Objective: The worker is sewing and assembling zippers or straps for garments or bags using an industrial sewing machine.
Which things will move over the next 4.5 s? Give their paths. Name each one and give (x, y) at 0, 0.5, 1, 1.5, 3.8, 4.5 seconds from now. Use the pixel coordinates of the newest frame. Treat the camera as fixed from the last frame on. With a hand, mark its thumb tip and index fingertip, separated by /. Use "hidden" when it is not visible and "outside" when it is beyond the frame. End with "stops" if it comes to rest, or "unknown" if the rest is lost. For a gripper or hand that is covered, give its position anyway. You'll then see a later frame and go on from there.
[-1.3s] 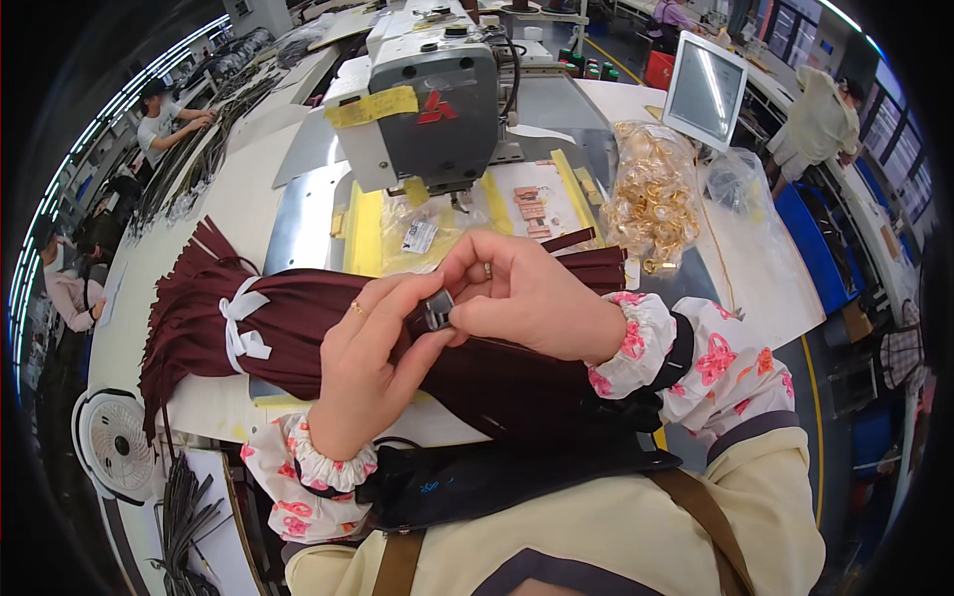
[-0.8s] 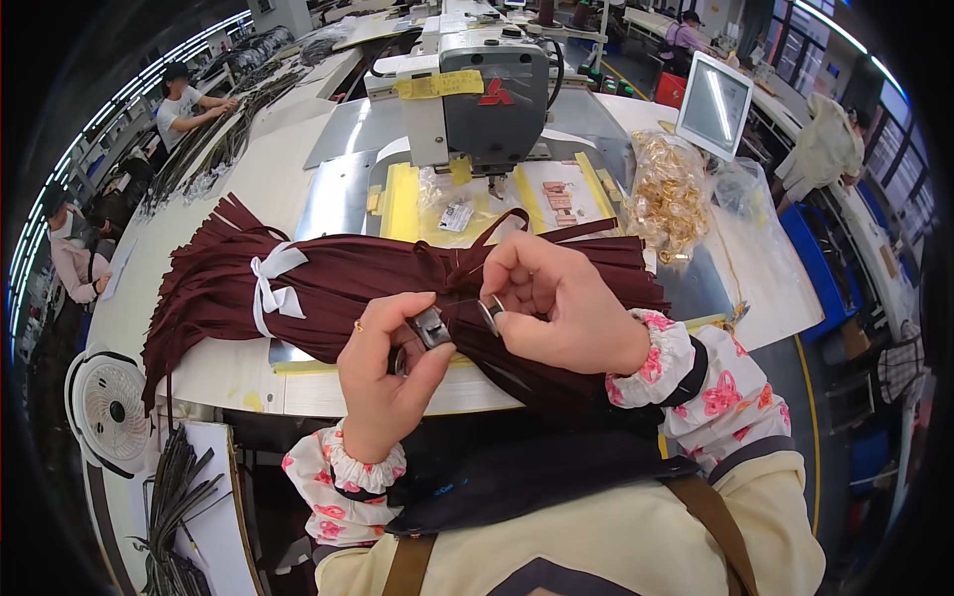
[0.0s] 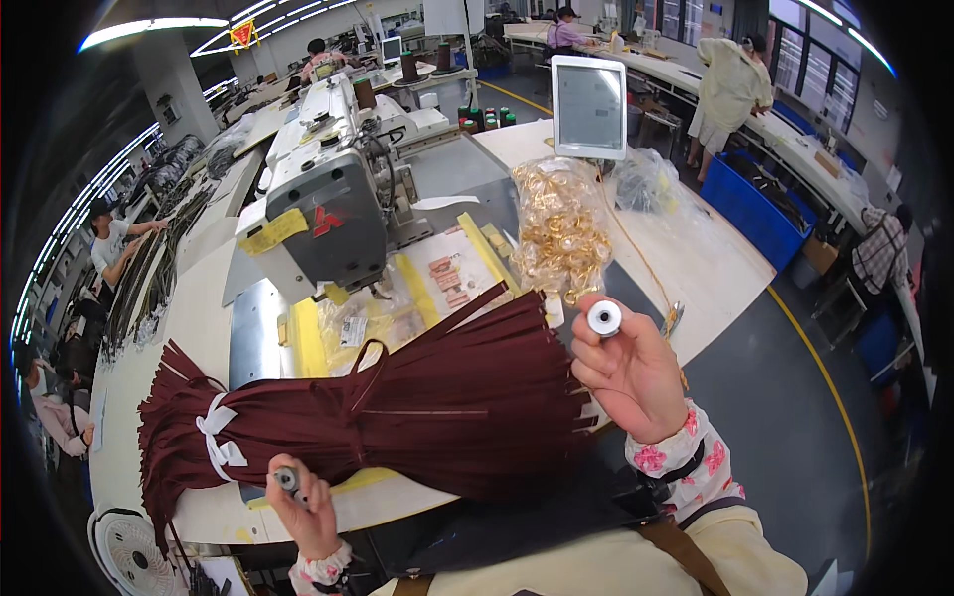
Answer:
metal bobbin case: (288, 481) (292, 499) (391, 491) (451, 469) hidden (396, 519)
silver bobbin with thread: (604, 317) (562, 429) (482, 441) (451, 468) hidden hidden
left hand: (269, 473)/(286, 466) (298, 489)/(286, 481) (401, 496)/(380, 467) (460, 476)/(434, 442) (448, 496)/(441, 487) (415, 516)/(413, 507)
right hand: (616, 310)/(585, 305) (551, 410)/(532, 431) (488, 431)/(462, 420) (439, 455)/(414, 432) (464, 495)/(433, 482) (683, 229)/(665, 217)

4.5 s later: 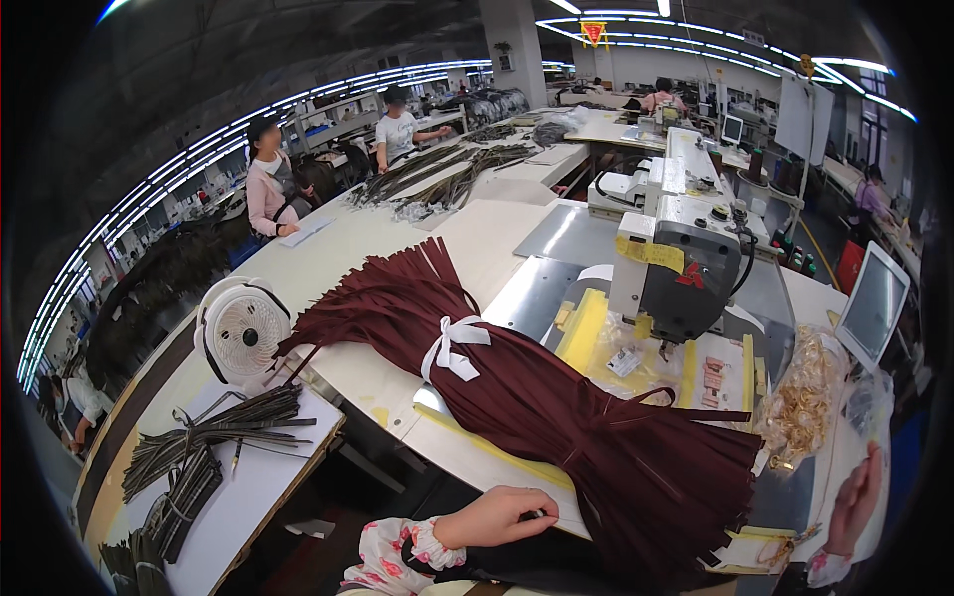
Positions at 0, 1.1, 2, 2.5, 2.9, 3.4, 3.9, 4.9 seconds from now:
metal bobbin case: (534, 514) (501, 490) (502, 485) (587, 514) (535, 499) hidden hidden (569, 449)
left hand: (551, 523)/(554, 517) (515, 499)/(518, 491) (521, 492)/(522, 487) (598, 520)/(602, 512) (557, 510)/(557, 505) (494, 492)/(495, 494) (563, 517)/(559, 514) (579, 446)/(591, 448)
right hand: (870, 461)/(867, 443) (888, 468)/(887, 444) (879, 432)/(872, 421) (735, 491)/(719, 456) (743, 488)/(723, 498) unknown

